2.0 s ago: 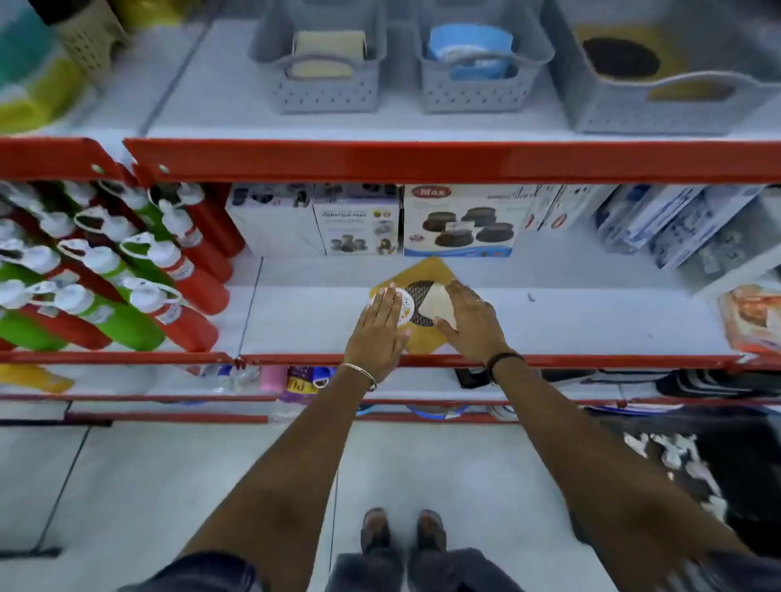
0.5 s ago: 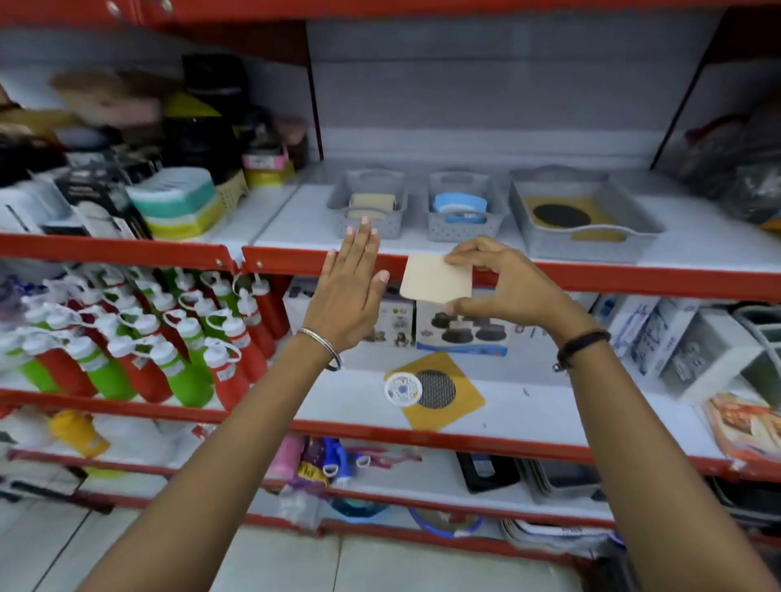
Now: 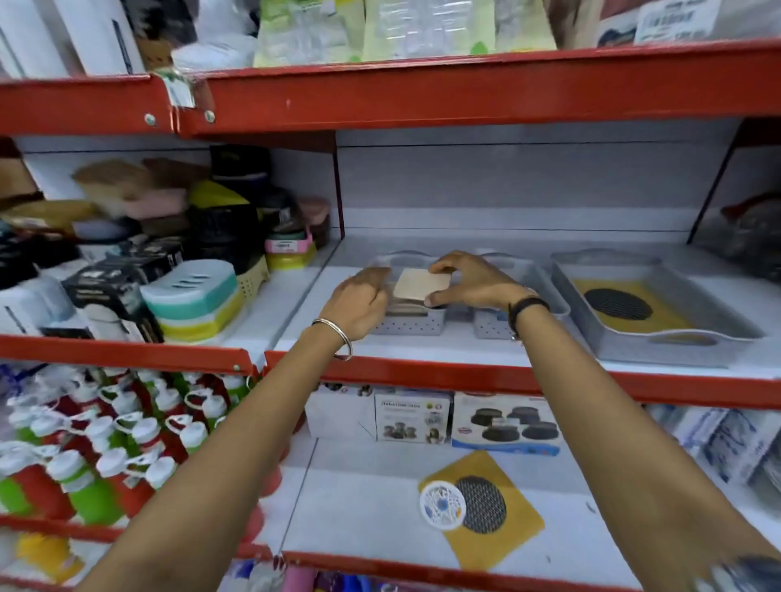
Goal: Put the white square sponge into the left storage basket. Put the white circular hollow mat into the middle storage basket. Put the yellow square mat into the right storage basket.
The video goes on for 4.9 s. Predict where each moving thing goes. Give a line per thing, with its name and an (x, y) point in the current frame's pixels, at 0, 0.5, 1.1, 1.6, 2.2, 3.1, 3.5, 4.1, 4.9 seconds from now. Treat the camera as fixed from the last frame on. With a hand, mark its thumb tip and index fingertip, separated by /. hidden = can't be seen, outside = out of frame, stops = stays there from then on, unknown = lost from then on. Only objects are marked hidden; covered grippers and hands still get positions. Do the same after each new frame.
white square sponge: (420, 284) (406, 296) stops
white circular hollow mat: (442, 504) (442, 504) (442, 504) (440, 503) (510, 491) (516, 291) (509, 301) stops
yellow square mat with black mesh center: (481, 507) (481, 507) (481, 507) (481, 507) (481, 507) (481, 507) (481, 507) (479, 503) (517, 454)
left hand: (380, 291)/(386, 272) (382, 287)/(384, 292) (422, 483)/(423, 450) (414, 515)/(412, 482) (459, 494)/(461, 447) (505, 295)/(500, 273) (516, 283)/(507, 283) (463, 535)/(437, 539) (478, 499)/(472, 481)
right hand: (426, 300)/(429, 270) (426, 277)/(422, 271) (459, 470)/(455, 455) (432, 525)/(446, 485) (506, 527)/(501, 474) (512, 301)/(524, 286) (539, 280)/(535, 273) (516, 523)/(526, 490) (578, 482)/(586, 468)

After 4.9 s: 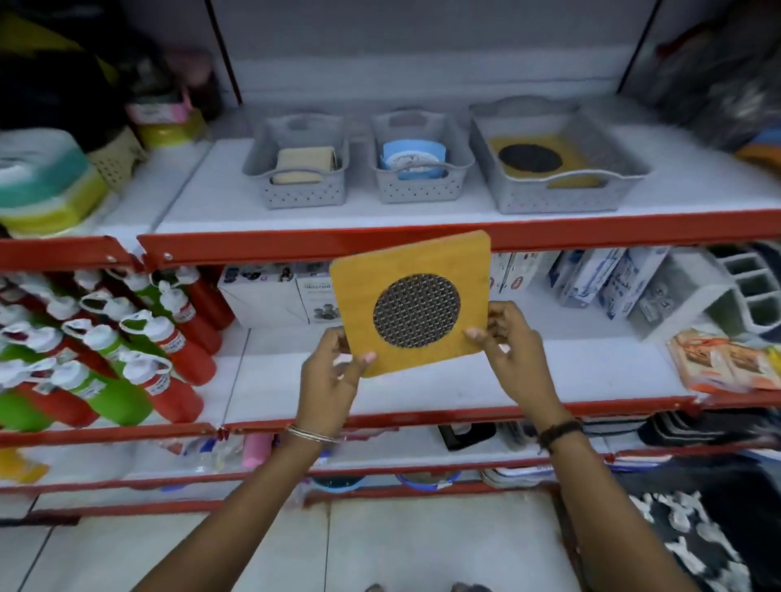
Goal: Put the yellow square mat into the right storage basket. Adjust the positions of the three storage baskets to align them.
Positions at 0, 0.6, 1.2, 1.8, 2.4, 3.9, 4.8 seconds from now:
yellow square mat with black mesh center: (415, 308) (556, 98) (544, 154) (534, 151) stops
small gray storage basket: (299, 162) (299, 162) (299, 162) (299, 162) (299, 162) (299, 161) (285, 171)
small gray storage basket: (420, 159) (420, 159) (420, 159) (420, 159) (419, 158) (421, 148) (420, 175)
left hand: (375, 349)/(367, 335) (549, 143)/(524, 94) (537, 174)/(544, 158) (433, 146)/(421, 114) (421, 156)/(402, 139) (263, 156)/(272, 148) (275, 189)/(289, 208)
right hand: (468, 325)/(476, 311) (637, 92)/(629, 96) (571, 166)/(551, 151) (465, 129)/(460, 113) (431, 139)/(428, 105) (338, 153)/(336, 143) (410, 195)/(404, 195)

